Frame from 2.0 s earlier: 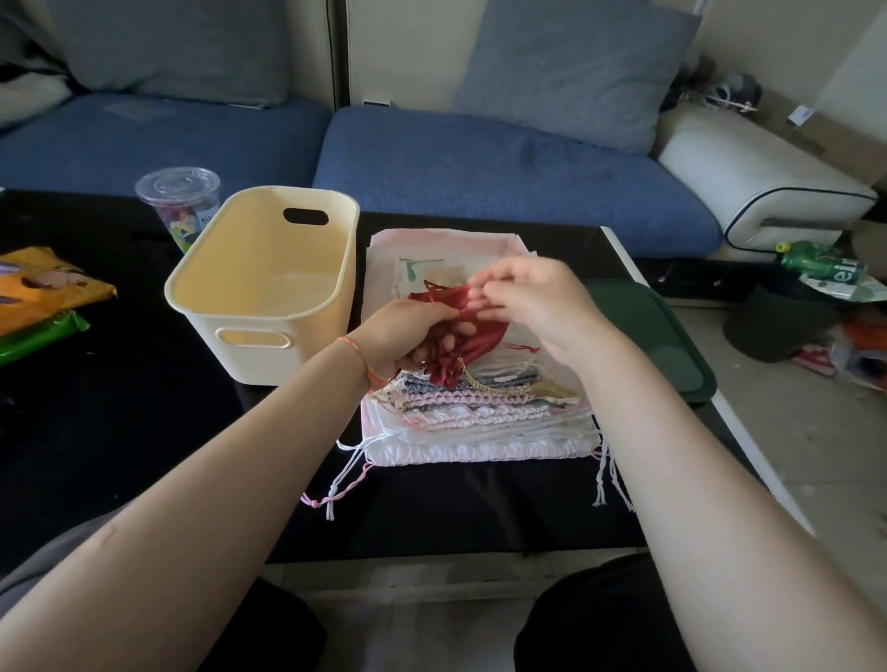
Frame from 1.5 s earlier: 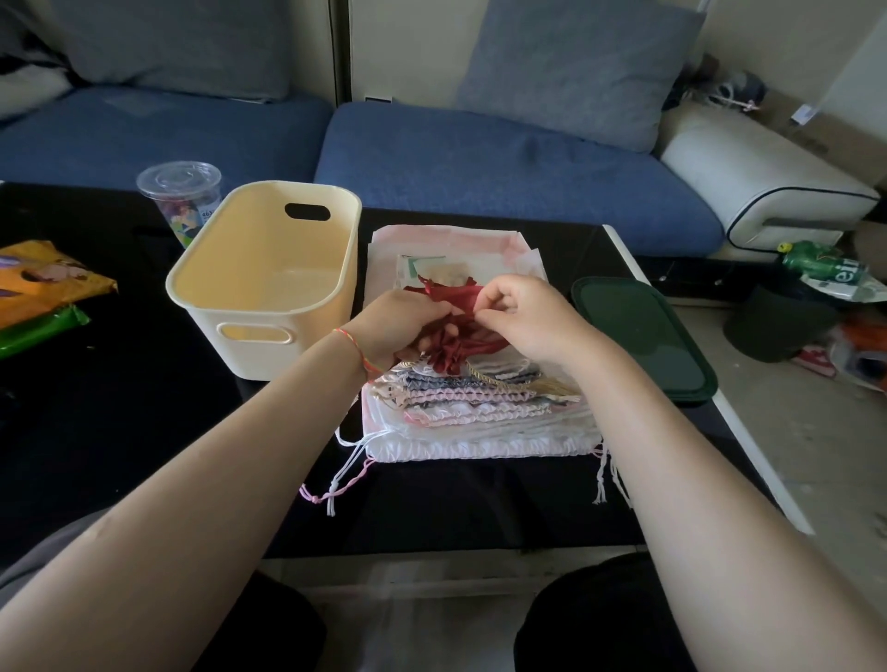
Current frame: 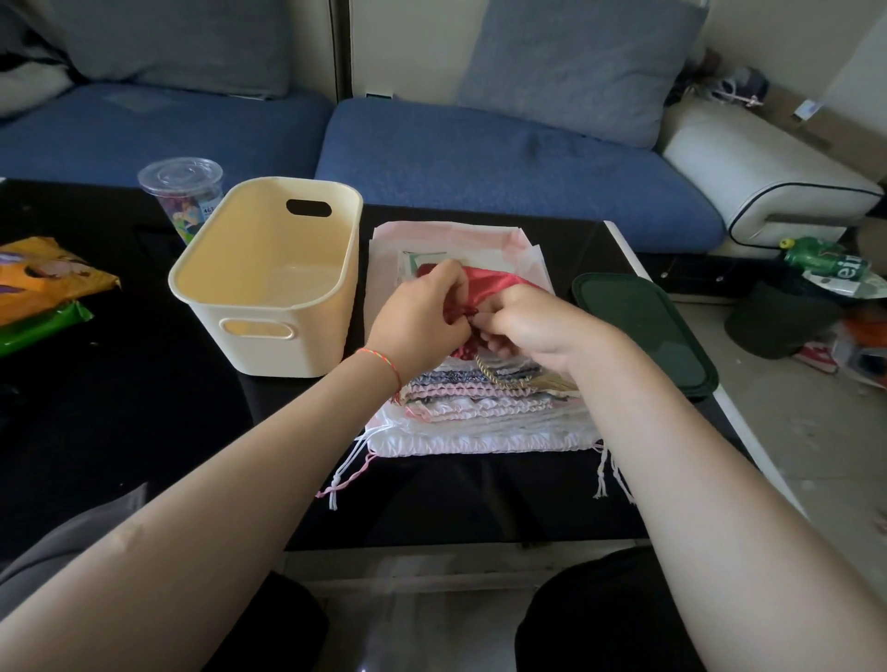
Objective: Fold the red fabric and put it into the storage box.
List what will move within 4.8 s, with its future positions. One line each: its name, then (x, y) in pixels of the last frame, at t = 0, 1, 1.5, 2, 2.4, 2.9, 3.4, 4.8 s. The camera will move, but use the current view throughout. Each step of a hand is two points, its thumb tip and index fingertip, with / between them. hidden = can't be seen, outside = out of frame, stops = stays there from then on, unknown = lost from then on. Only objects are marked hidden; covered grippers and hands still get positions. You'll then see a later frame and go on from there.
left hand: (456, 320)/(456, 301) (461, 320)/(465, 302) (459, 324)/(469, 303) (472, 309)/(472, 300) (474, 321)/(467, 320) (462, 308)/(462, 305) (474, 301)/(476, 292) (466, 277)/(460, 306)
right hand: (476, 320)/(477, 331) (478, 317)/(477, 317) (481, 312)/(477, 322) (490, 296)/(485, 301) (495, 307)/(484, 319) (481, 312)/(479, 317) (481, 299)/(477, 302) (484, 305)/(467, 292)

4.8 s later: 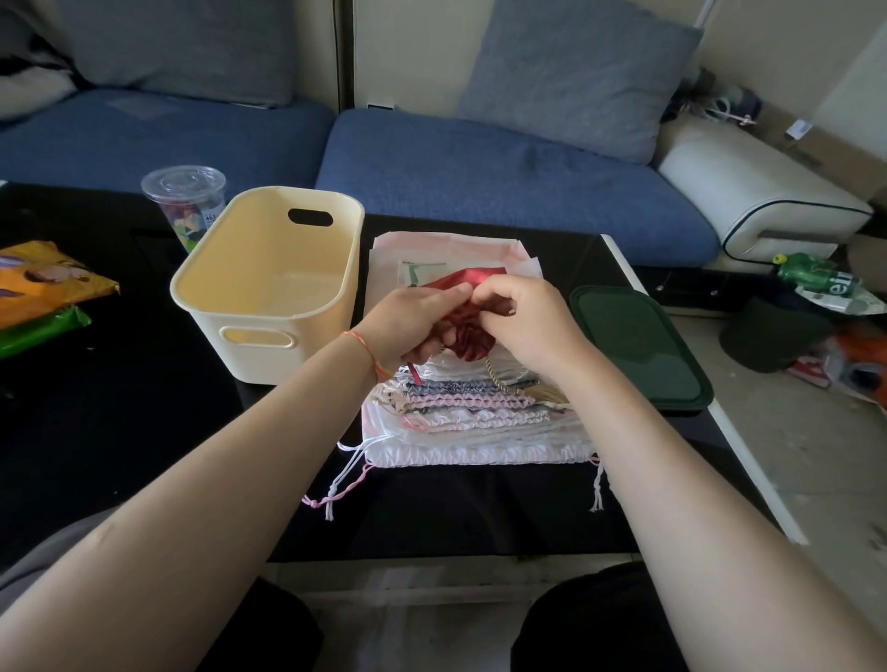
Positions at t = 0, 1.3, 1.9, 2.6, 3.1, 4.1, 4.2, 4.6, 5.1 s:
red satin drawstring pouch: (468, 316) (473, 312) (464, 315) (484, 321) (473, 300) (475, 326) (471, 328) (479, 328) (486, 324)
left hand: (466, 289)/(459, 318) (437, 283)/(443, 305) (440, 289)/(441, 335) (479, 301)/(484, 321) (472, 352)/(462, 358) (475, 306)/(487, 316) (472, 304)/(487, 314) (475, 327)/(486, 340) (482, 327)/(488, 356)
right hand: (483, 317)/(467, 304) (510, 296)/(524, 304) (489, 334)/(474, 326) (494, 328)/(484, 335) (486, 320)/(480, 333) (496, 338)/(491, 350) (494, 335)/(493, 349) (491, 308)/(493, 325) (532, 250)/(517, 250)

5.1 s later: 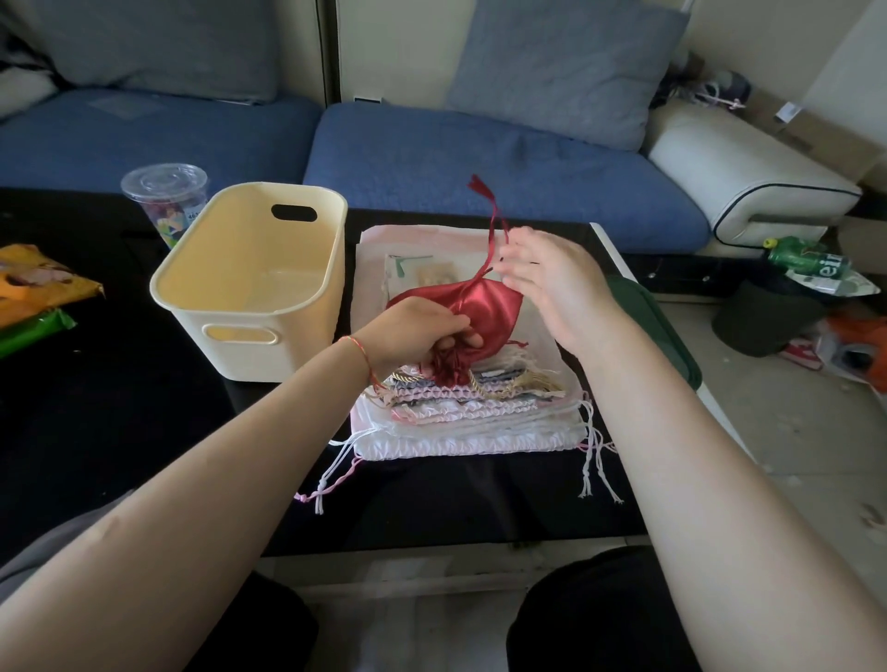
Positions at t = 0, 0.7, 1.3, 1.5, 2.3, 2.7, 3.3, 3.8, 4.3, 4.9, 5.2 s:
red satin drawstring pouch: (471, 314) (456, 329) (457, 326) (455, 333) (456, 330) (460, 333) (460, 328) (460, 327) (466, 289) (478, 276) (490, 280)
left hand: (467, 318)/(474, 346) (449, 294)/(466, 315) (458, 308)/(455, 311) (463, 307)/(440, 307) (453, 317)/(451, 310) (451, 327)/(452, 310) (454, 305)/(446, 295) (455, 304)/(469, 291) (446, 314)/(448, 328) (452, 314)/(459, 307) (458, 305)/(449, 275)
right hand: (515, 238)/(500, 239) (480, 292)/(476, 295) (457, 329)/(467, 317) (462, 325)/(470, 317) (464, 317)/(474, 310) (466, 319)/(465, 309) (473, 302)/(466, 294) (471, 297)/(469, 296) (483, 301)/(461, 290) (475, 312)/(466, 320) (472, 308)/(470, 307)

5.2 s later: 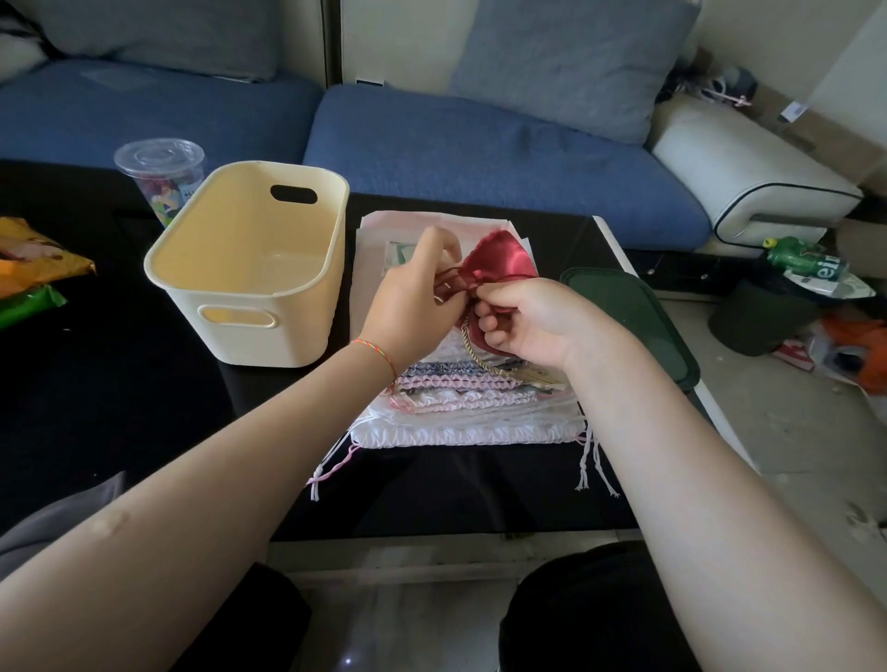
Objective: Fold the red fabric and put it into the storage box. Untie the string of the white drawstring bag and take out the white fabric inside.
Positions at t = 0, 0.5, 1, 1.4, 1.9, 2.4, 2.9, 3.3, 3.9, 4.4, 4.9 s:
red satin drawstring pouch: (492, 270) (485, 275) (481, 286) (468, 292) (467, 283) (404, 154) (315, 257) (265, 277) stops
small translucent white bag with pink drawstring: hidden hidden hidden hidden hidden (436, 304) (436, 304) (436, 304) (450, 304) stops
left hand: (461, 293)/(453, 263) (461, 298)/(458, 296) (435, 299)/(421, 311) (418, 333)/(414, 325) (434, 278)/(440, 280) (329, 105)/(341, 99) (242, 230)/(259, 229) (357, 209)/(362, 224) (450, 335)/(448, 327) (453, 316)/(450, 297) (430, 279)/(429, 283)
right hand: (474, 297)/(474, 296) (472, 296)/(470, 296) (498, 287)/(492, 284) (494, 292)/(487, 299) (468, 271)/(493, 243) (422, 158)/(416, 157) (324, 217)/(304, 207) (421, 235)/(400, 236) (471, 337)/(466, 314) (468, 293)/(465, 302) (495, 281)/(485, 279)

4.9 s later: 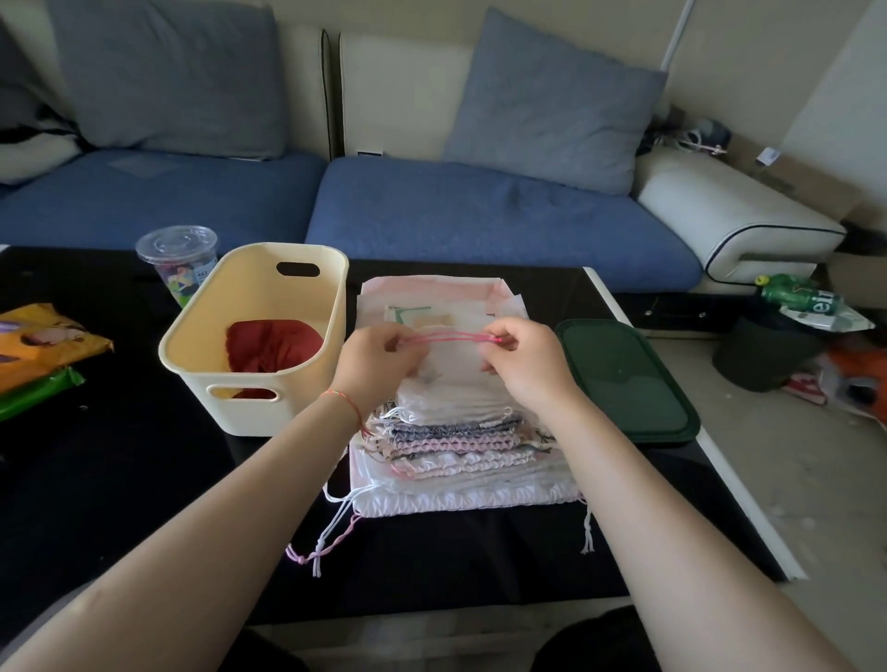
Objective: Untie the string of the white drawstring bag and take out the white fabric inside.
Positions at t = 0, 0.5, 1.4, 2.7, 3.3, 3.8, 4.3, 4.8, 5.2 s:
small translucent white bag with pink drawstring: (450, 363) (443, 349) (439, 364) (432, 378) (434, 386) (433, 378) (435, 384) (440, 393) (436, 395)
left hand: (425, 346)/(424, 350) (428, 308)/(422, 328) (434, 347)/(427, 343) (436, 322)/(448, 344) (443, 344)/(452, 357) (433, 323)/(449, 337) (437, 322)/(462, 336) (449, 345)/(463, 352) (446, 343)/(452, 355)
right hand: (486, 345)/(477, 345) (501, 306)/(489, 313) (486, 315)/(484, 319) (462, 328)/(459, 322) (455, 333)/(451, 343) (447, 331)/(446, 327) (441, 335)/(439, 334) (449, 342)/(450, 348) (443, 348)/(451, 348)

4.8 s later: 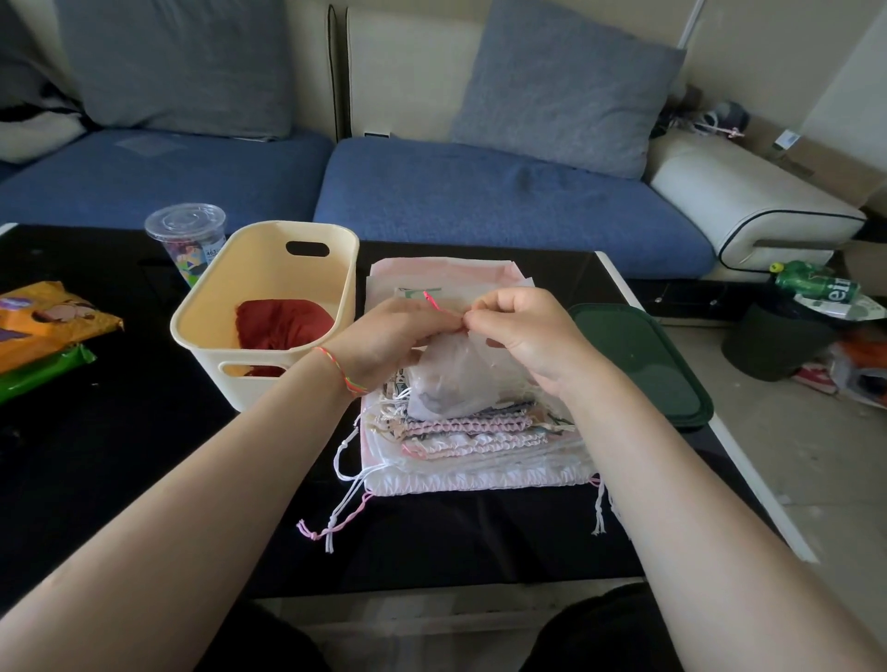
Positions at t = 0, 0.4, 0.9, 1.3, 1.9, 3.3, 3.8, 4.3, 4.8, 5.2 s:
small translucent white bag with pink drawstring: (452, 374) (447, 376) (433, 408) (441, 399) (446, 390) (441, 389) (439, 384) (440, 371) (442, 380) (443, 391)
left hand: (464, 323)/(477, 332) (460, 322)/(466, 334) (481, 373)/(464, 375) (482, 360)/(482, 360) (469, 348)/(479, 338) (465, 335)/(461, 333) (468, 340)/(462, 339) (453, 315)/(457, 317) (455, 318)/(458, 327) (461, 334)/(466, 338)
right hand: (463, 322)/(465, 327) (457, 327)/(465, 327) (443, 338)/(462, 352) (477, 309)/(479, 319) (476, 315)/(475, 317) (466, 337)/(463, 327) (486, 313)/(479, 310) (487, 307)/(479, 303) (457, 320)/(462, 327) (458, 342)/(468, 350)

